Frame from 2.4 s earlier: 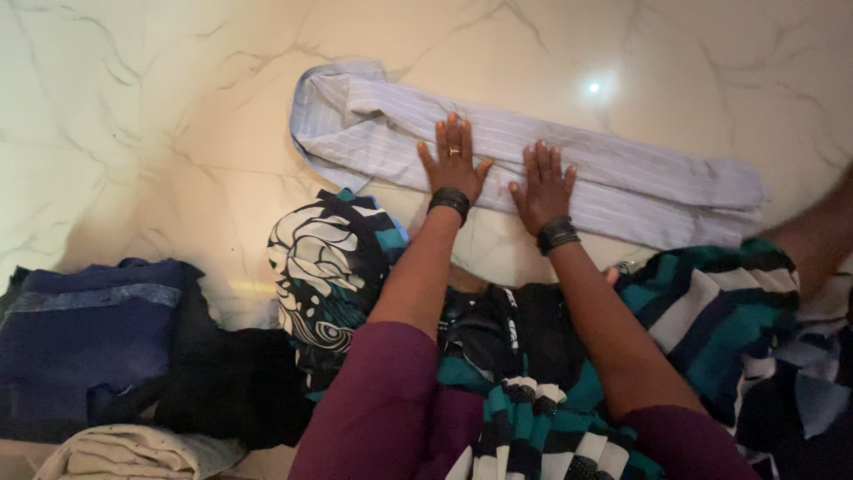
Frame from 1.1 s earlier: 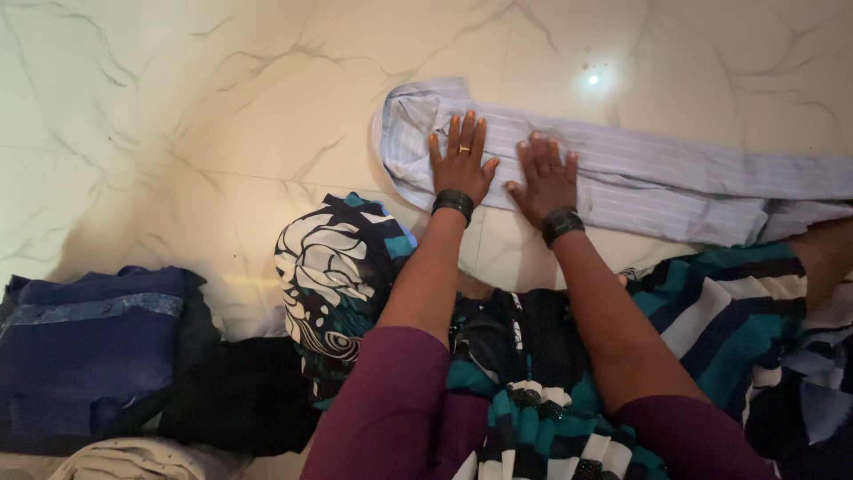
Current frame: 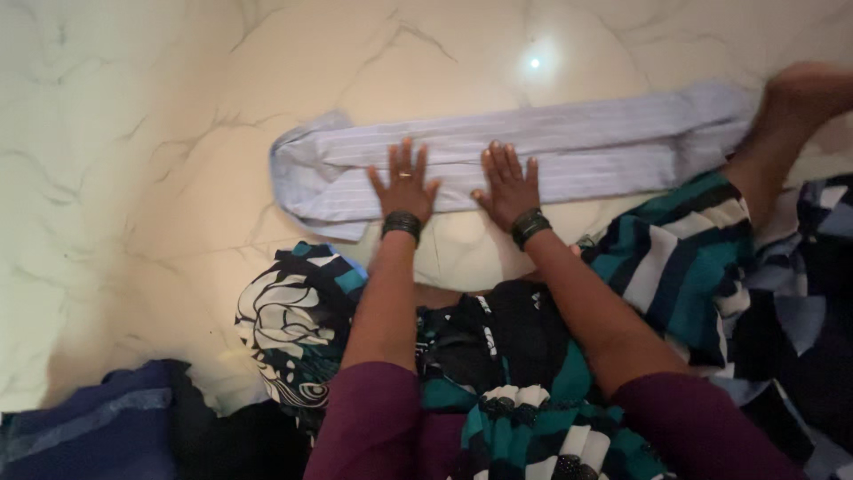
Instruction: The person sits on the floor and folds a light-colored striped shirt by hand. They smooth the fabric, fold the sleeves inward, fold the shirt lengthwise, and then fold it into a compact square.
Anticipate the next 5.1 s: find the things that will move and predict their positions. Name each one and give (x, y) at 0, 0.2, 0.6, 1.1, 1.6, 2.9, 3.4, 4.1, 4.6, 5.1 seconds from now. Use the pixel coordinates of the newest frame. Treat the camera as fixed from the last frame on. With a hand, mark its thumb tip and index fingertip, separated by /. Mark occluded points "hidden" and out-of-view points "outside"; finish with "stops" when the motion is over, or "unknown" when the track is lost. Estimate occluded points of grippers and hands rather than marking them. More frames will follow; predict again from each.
light blue striped shirt: (504, 160) (468, 161) (451, 163) (443, 168) (447, 169) (421, 181) (422, 182) (422, 189) (433, 188) (434, 189)
left hand: (437, 182)/(421, 147) (406, 179)/(391, 149) (444, 177)/(432, 142) (458, 189)/(442, 150) (433, 185)/(421, 152) (482, 201)/(471, 162) (487, 209)/(479, 169) (485, 210)/(478, 171) stops
right hand: (476, 194)/(490, 152) (505, 182)/(528, 142) (500, 188)/(526, 150) (466, 204)/(476, 159) (557, 170)/(586, 137) (515, 190)/(534, 150) (588, 156)/(634, 132) (587, 171)/(593, 172) (561, 162)/(588, 135) (570, 154)/(608, 128)

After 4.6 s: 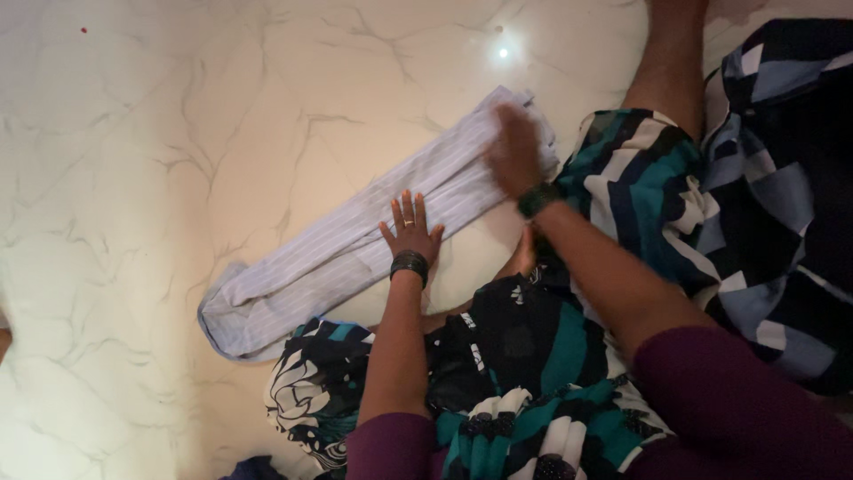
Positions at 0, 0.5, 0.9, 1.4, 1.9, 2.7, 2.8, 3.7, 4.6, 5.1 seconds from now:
left hand: (441, 227)/(418, 194) (443, 229)/(419, 198) (445, 228)/(420, 196) (445, 227)/(419, 195) (445, 222)/(419, 194) (392, 230)/(359, 211) (398, 229)/(370, 208) (390, 222)/(352, 202) (359, 229)/(327, 220) (417, 235)/(397, 205)
right hand: (487, 149)/(498, 112) (496, 135)/(523, 91) (465, 169)/(468, 126) (518, 111)/(546, 69) (445, 215)/(433, 171) (399, 247)/(395, 204) (401, 259)/(391, 218) (453, 174)/(469, 130) (459, 166)/(494, 131) (420, 240)/(407, 204)

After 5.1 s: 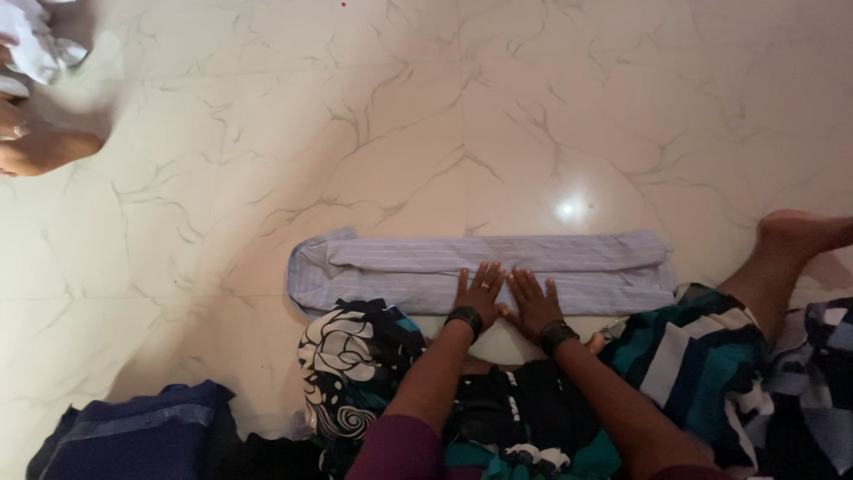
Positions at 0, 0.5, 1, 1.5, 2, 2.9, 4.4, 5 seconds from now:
light blue striped shirt: (480, 273) (483, 272) (486, 271) (488, 265) (488, 263) (493, 261) stops
left hand: (503, 305)/(503, 270) (456, 272)/(427, 250) (506, 307)/(501, 268) (445, 263)/(421, 242) (500, 298)/(488, 257) (511, 295)/(504, 260) (459, 265)/(437, 240) (510, 290)/(503, 255)
right hand: (504, 310)/(511, 275) (556, 280)/(590, 260) (514, 309)/(521, 273) (575, 272)/(610, 259) (513, 300)/(518, 266) (520, 293)/(527, 260) (559, 269)/(584, 245) (519, 291)/(526, 257)

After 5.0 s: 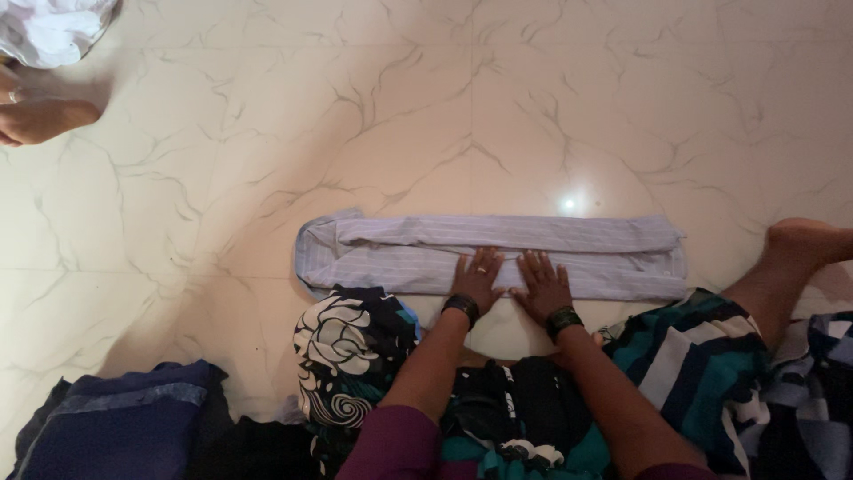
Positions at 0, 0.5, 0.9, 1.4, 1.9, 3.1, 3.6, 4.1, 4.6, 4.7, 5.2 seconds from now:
light blue striped shirt: (488, 255) (485, 254) (483, 257) (486, 257) (485, 262) (498, 261) (496, 260) (497, 261) (496, 256) (499, 258) (528, 255)
left hand: (504, 289)/(500, 254) (469, 250)/(459, 229) (492, 282)/(485, 244) (487, 289)/(482, 253) (490, 283)/(481, 247) (497, 278)/(487, 244) (503, 273)/(493, 236) (478, 263)/(461, 233) (500, 277)/(484, 239) (501, 282)/(488, 242) (494, 262)/(482, 229)
right hand: (514, 291)/(522, 257) (554, 271)/(587, 246) (521, 283)/(521, 250) (565, 264)/(591, 247) (506, 289)/(511, 255) (527, 282)/(538, 249) (521, 283)/(533, 248) (541, 274)/(559, 245) (518, 279)/(532, 244) (515, 284)/(524, 250) (572, 261)/(600, 242)

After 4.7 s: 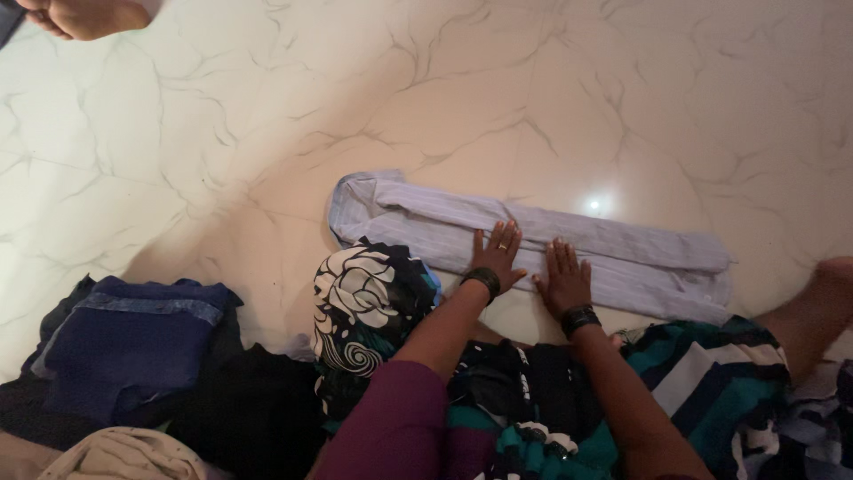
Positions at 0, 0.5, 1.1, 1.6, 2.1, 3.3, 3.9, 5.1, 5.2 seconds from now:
light blue striped shirt: (526, 248) (556, 250) (556, 251) (555, 249) (552, 247) (547, 247) stops
left hand: (524, 272)/(519, 231) (522, 251)/(515, 216) (514, 252)/(498, 215) (528, 254)/(524, 217) (528, 265)/(524, 229) (503, 235)/(483, 203) (521, 259)/(518, 226) (506, 234)/(487, 203) (521, 249)/(510, 212)
right hand: (537, 277)/(553, 245) (599, 265)/(631, 250) (551, 271)/(571, 243) (574, 263)/(603, 241) (561, 268)/(583, 243) (587, 265)/(621, 245) (571, 268)/(594, 245) (593, 265)/(628, 251) (570, 266)/(600, 242)

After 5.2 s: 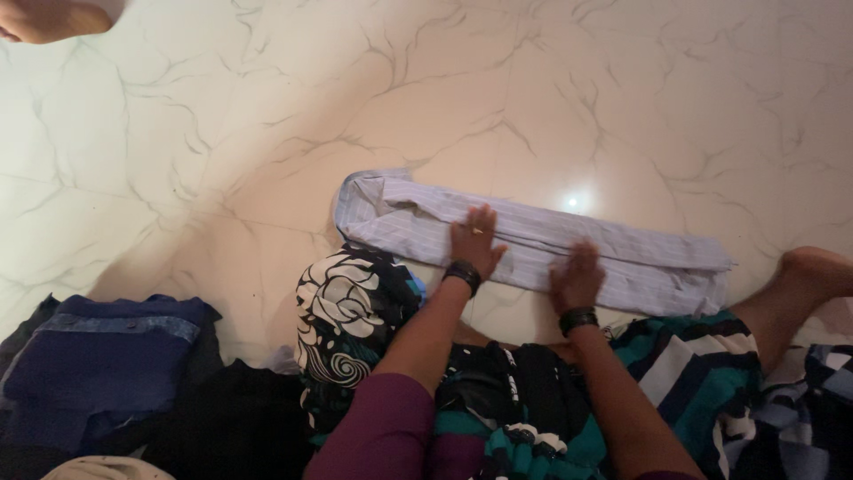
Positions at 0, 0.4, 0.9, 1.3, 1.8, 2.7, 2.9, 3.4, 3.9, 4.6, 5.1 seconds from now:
left hand: (504, 247)/(492, 211) (501, 254)/(491, 219) (506, 254)/(496, 218) (491, 245)/(476, 213) (518, 273)/(525, 239) (513, 263)/(509, 226) (510, 264)/(507, 228) (492, 232)/(475, 197) (514, 273)/(512, 233) (513, 271)/(510, 234) (485, 246)/(467, 212)
right hand: (553, 263)/(581, 238) (539, 269)/(554, 241) (530, 274)/(547, 243) (555, 265)/(576, 244) (518, 279)/(530, 248) (526, 273)/(544, 242) (529, 272)/(543, 242) (564, 260)/(601, 241) (536, 267)/(556, 240) (526, 273)/(541, 241) (558, 264)/(592, 243)

